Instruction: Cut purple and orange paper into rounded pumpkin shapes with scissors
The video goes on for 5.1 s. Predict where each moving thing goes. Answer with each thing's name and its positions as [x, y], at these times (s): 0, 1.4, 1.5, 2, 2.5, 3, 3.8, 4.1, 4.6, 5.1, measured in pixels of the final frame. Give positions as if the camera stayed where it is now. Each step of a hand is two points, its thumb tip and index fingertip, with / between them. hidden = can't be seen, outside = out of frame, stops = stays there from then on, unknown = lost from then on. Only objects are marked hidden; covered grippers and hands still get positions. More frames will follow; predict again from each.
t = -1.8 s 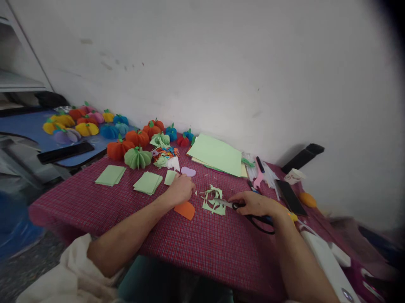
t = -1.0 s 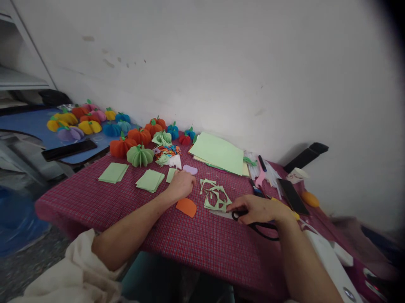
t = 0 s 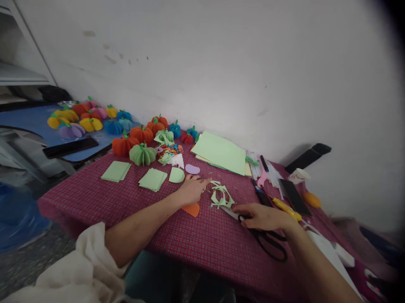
black-handled scissors: [254, 231] [235, 215] [237, 212] [240, 203] [250, 207] [267, 214] stops
light green folded paper square: [153, 178] [153, 178] [153, 178] [153, 178] [156, 178] [193, 172] [224, 191] [223, 202] [223, 195] [206, 164]
left hand: [199, 190]/[213, 180] [188, 168]/[191, 166] [177, 167]/[177, 167] [156, 182]/[146, 181] [152, 181]/[150, 182] [190, 178]/[186, 179] [224, 193]/[225, 190] [221, 195]/[226, 194] [219, 192]/[227, 190] [201, 163]/[196, 173]
right hand: [246, 224]/[230, 215] [227, 207]/[222, 197] [231, 204]/[225, 194] [236, 196]/[234, 184] [237, 191]/[234, 183] [223, 202]/[218, 195] [230, 195]/[225, 193] [234, 198]/[227, 193] [233, 198]/[227, 193] [213, 203]/[208, 198]

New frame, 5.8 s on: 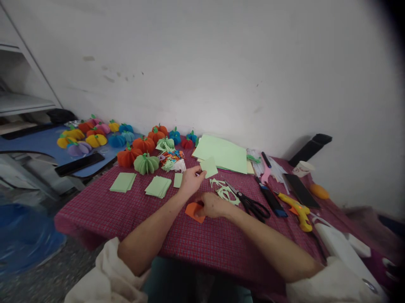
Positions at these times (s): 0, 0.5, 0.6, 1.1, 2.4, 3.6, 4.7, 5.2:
orange rounded paper template: [195, 211] [223, 175] [224, 177] [220, 179] stops
light green folded paper square: [209, 167] [210, 173] [211, 174] [215, 175] [216, 177] stops
left hand: [205, 172]/[205, 175] [211, 174]/[213, 180] [212, 175]/[215, 180] [212, 179]/[215, 185] [210, 179]/[213, 187] [214, 178]/[206, 187] [213, 177]/[208, 186] [217, 179]/[218, 181]
right hand: [198, 215]/[197, 211] [225, 175]/[223, 177] [224, 173]/[223, 177] [221, 176]/[220, 181] [220, 177]/[219, 181] [220, 177]/[219, 181] [221, 175]/[225, 168] [222, 176]/[225, 170]

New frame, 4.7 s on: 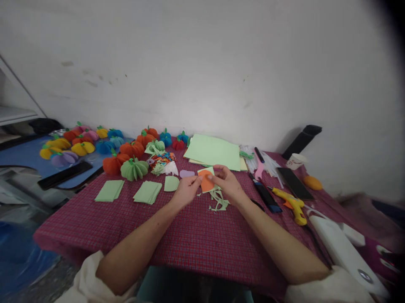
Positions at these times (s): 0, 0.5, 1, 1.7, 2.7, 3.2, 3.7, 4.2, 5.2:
black-handled scissors: [256, 205] [256, 205] [256, 205] [256, 205] [256, 205] [256, 205] [256, 205] [240, 202] [209, 182]
orange rounded paper template: [206, 181] [207, 181] [208, 185] [207, 197] [202, 182] [201, 184] [197, 178] [194, 176] [187, 172]
light green folded paper square: [206, 177] [208, 177] [207, 179] [205, 192] [200, 176] [199, 178] [196, 173] [192, 171] [184, 167]
left hand: [202, 178]/[198, 188] [206, 180]/[208, 182] [209, 190]/[209, 186] [210, 201]/[207, 203] [206, 182]/[207, 178] [205, 181]/[205, 180] [200, 177]/[200, 176] [197, 175]/[197, 173] [190, 168]/[190, 167]
right hand: [210, 176]/[214, 168] [211, 177]/[214, 170] [210, 184]/[211, 176] [207, 196]/[204, 189] [208, 182]/[211, 189] [207, 183]/[209, 190] [218, 186]/[216, 184] [249, 210]/[241, 197] [213, 193]/[211, 187]

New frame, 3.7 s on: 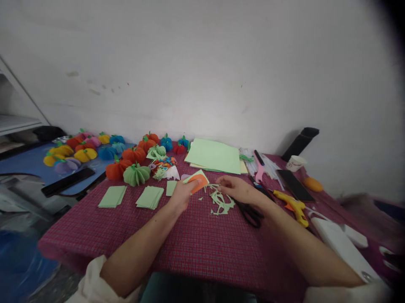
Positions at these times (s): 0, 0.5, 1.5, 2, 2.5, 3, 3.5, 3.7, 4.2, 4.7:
black-handled scissors: [246, 209] [241, 206] [206, 187] [204, 194] [202, 195] [202, 195] [202, 195] [203, 194] [205, 194] [208, 194]
orange rounded paper template: [199, 183] [195, 181] [188, 177] stops
light green folded paper square: [197, 178] [193, 176] [186, 173] stops
left hand: [201, 182]/[201, 181] [198, 179]/[198, 177] [192, 173]/[191, 172] [190, 173]/[189, 172] [192, 175]/[192, 174] stops
right hand: [219, 190]/[217, 189] [250, 214]/[242, 200] [214, 197]/[212, 191] [212, 204]/[206, 192] [212, 205]/[206, 195] [211, 204]/[206, 195] [211, 204]/[205, 194] [212, 205]/[205, 195] [213, 205]/[208, 197] [215, 205]/[209, 196]

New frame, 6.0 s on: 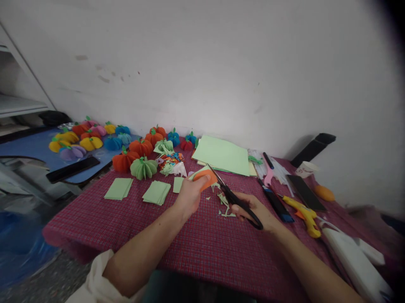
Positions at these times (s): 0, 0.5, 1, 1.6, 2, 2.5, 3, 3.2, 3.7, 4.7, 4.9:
orange rounded paper template: [206, 179] [207, 180] [212, 184] stops
light green folded paper square: [203, 173] [204, 174] [210, 178] stops
left hand: [210, 177]/[210, 175] [211, 178]/[210, 177] [216, 184]/[216, 181] stops
right hand: [232, 208]/[224, 200] [234, 209]/[226, 200] [242, 211]/[228, 201] [241, 210]/[228, 201] stops

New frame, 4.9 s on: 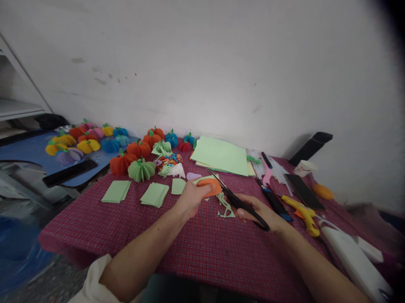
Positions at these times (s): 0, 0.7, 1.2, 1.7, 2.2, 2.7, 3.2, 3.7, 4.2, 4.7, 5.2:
black-handled scissors: [235, 200] [235, 200] [237, 200] [235, 200] [240, 203] [247, 204] [253, 204] [254, 204] [262, 184] [224, 189] [230, 186]
orange rounded paper template: [211, 186] [211, 187] [210, 187] [211, 187] [212, 189] [214, 191] [216, 195] [217, 197] [217, 200] [216, 201] [217, 196]
light green folded paper square: [207, 179] [207, 179] [207, 179] [207, 179] [209, 180] [211, 184] [214, 188] [215, 190] [216, 192] [215, 195] [217, 189]
left hand: [213, 187]/[215, 184] [214, 187]/[214, 185] [214, 187]/[215, 184] [215, 186]/[215, 185] [215, 189]/[216, 186] [216, 193]/[219, 190] [219, 198]/[221, 194] [221, 200]/[222, 197] [221, 202]/[223, 200] [219, 208]/[224, 207] [225, 204]/[225, 198]
right hand: [237, 212]/[225, 202] [237, 212]/[225, 202] [238, 212]/[226, 201] [236, 212]/[225, 202] [241, 214]/[229, 203] [248, 217]/[233, 202] [257, 219]/[238, 202] [260, 218]/[241, 202] [253, 197]/[249, 184] [223, 204]/[219, 187] [223, 199]/[224, 184]

